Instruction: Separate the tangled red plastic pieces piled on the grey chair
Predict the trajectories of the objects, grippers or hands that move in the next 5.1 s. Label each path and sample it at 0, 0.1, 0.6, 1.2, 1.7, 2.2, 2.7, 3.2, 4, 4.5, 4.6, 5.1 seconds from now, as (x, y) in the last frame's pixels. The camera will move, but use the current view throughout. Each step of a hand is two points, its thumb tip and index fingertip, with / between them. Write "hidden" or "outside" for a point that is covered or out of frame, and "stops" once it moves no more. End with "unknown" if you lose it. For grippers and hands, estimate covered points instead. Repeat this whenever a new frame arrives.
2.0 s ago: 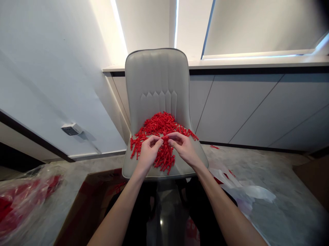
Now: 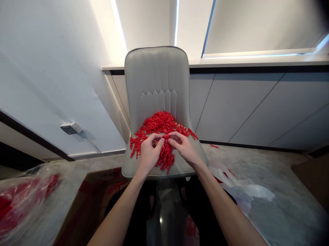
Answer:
bunch of red plastic pieces: (166, 146) (166, 146) (167, 146) (168, 147) (168, 147) (169, 147) (169, 147) (167, 150) (168, 156) stops
left hand: (164, 140)/(164, 140) (165, 139)/(165, 140) (166, 141)/(166, 140) (168, 142)/(168, 141) (166, 142)/(164, 141) (166, 144)/(166, 138) (166, 144)/(167, 141) (163, 142)/(165, 146) (162, 147)/(167, 148) stops
right hand: (168, 140)/(167, 138) (168, 140)/(167, 137) (166, 142)/(167, 137) (169, 141)/(168, 135) (168, 137)/(165, 137) (168, 137)/(167, 137) (168, 139)/(167, 140) (168, 143)/(167, 144) (181, 150)/(179, 149) (178, 153)/(172, 148) stops

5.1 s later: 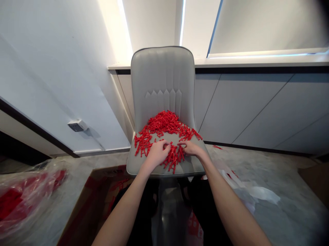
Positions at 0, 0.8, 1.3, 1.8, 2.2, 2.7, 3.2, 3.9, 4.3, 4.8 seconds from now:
bunch of red plastic pieces: (174, 155) (167, 153) (167, 153) (167, 153) (167, 153) (167, 153) (167, 153) (167, 153) (167, 153) (166, 146)
left hand: (169, 146)/(172, 148) (153, 143)/(155, 144) (154, 141)/(156, 143) (162, 144)/(158, 145) (157, 142)/(157, 142) (161, 144)/(159, 144) (155, 142)/(157, 141) (168, 129)/(169, 130) (167, 129)/(165, 135) (167, 128)/(166, 133)
right hand: (183, 152)/(175, 147) (182, 143)/(181, 140) unknown

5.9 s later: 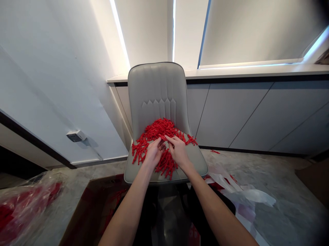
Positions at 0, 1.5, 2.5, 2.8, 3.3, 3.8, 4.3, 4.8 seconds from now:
left hand: (161, 138)/(162, 139) (158, 143)/(159, 142) (160, 140)/(159, 141) (168, 142)/(166, 140) (167, 142)/(165, 140) (166, 140)/(165, 140) (161, 140)/(164, 140) (165, 141)/(165, 139)
right hand: (170, 142)/(163, 136) (169, 143)/(160, 139) (165, 147)/(158, 140) (167, 141)/(164, 138) (167, 140)/(166, 139) (168, 140)/(164, 137) (166, 144)/(163, 137) (166, 143)/(167, 139)

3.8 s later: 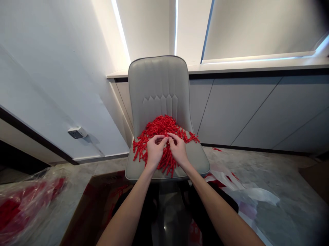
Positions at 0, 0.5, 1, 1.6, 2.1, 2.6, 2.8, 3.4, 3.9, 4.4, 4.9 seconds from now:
left hand: (167, 137)/(166, 137) (163, 137)/(165, 137) (166, 138)/(166, 136) (148, 152)/(146, 152) (152, 137)/(154, 141) (161, 139)/(165, 135) (163, 140)/(165, 134) stops
right hand: (169, 137)/(165, 134) (167, 141)/(165, 134) (168, 140)/(168, 137) (174, 138)/(175, 135) (170, 139)/(170, 136) (169, 137)/(170, 133) stops

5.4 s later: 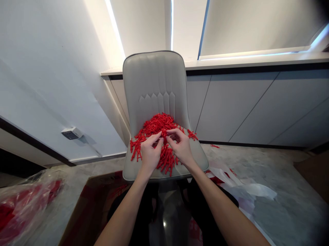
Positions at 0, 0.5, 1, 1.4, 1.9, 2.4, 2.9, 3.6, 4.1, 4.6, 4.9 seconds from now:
bunch of red plastic pieces: (165, 143) (165, 145) (163, 146) (161, 145) (158, 143) (156, 142) (160, 145) (164, 144) (160, 148) stops
left hand: (163, 139)/(164, 131) (163, 139)/(166, 133) (161, 140)/(165, 135) (159, 140)/(163, 136) (156, 141)/(158, 136) (153, 138)/(157, 134) (156, 139)/(161, 134) (162, 137)/(163, 136) (160, 138)/(158, 134) stops
right hand: (167, 137)/(166, 133) (167, 138)/(165, 135) (164, 139)/(162, 136) (162, 139)/(160, 136) (159, 140)/(158, 136) (156, 137)/(156, 134) (159, 138)/(157, 135) (166, 138)/(164, 135) (161, 140)/(158, 137) (158, 142)/(154, 140) (159, 141)/(154, 138)

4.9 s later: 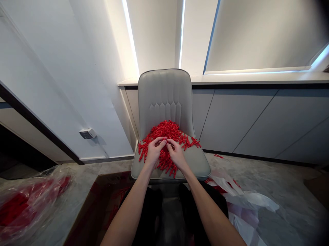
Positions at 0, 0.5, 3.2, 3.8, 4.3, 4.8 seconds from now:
bunch of red plastic pieces: (165, 150) (165, 149) (178, 145) (177, 144) (176, 145) (175, 148)
left hand: (167, 141)/(166, 139) (167, 141)/(167, 138) (177, 149)/(179, 151) (178, 151)/(179, 154) (178, 150)/(178, 151) (174, 147)/(176, 150)

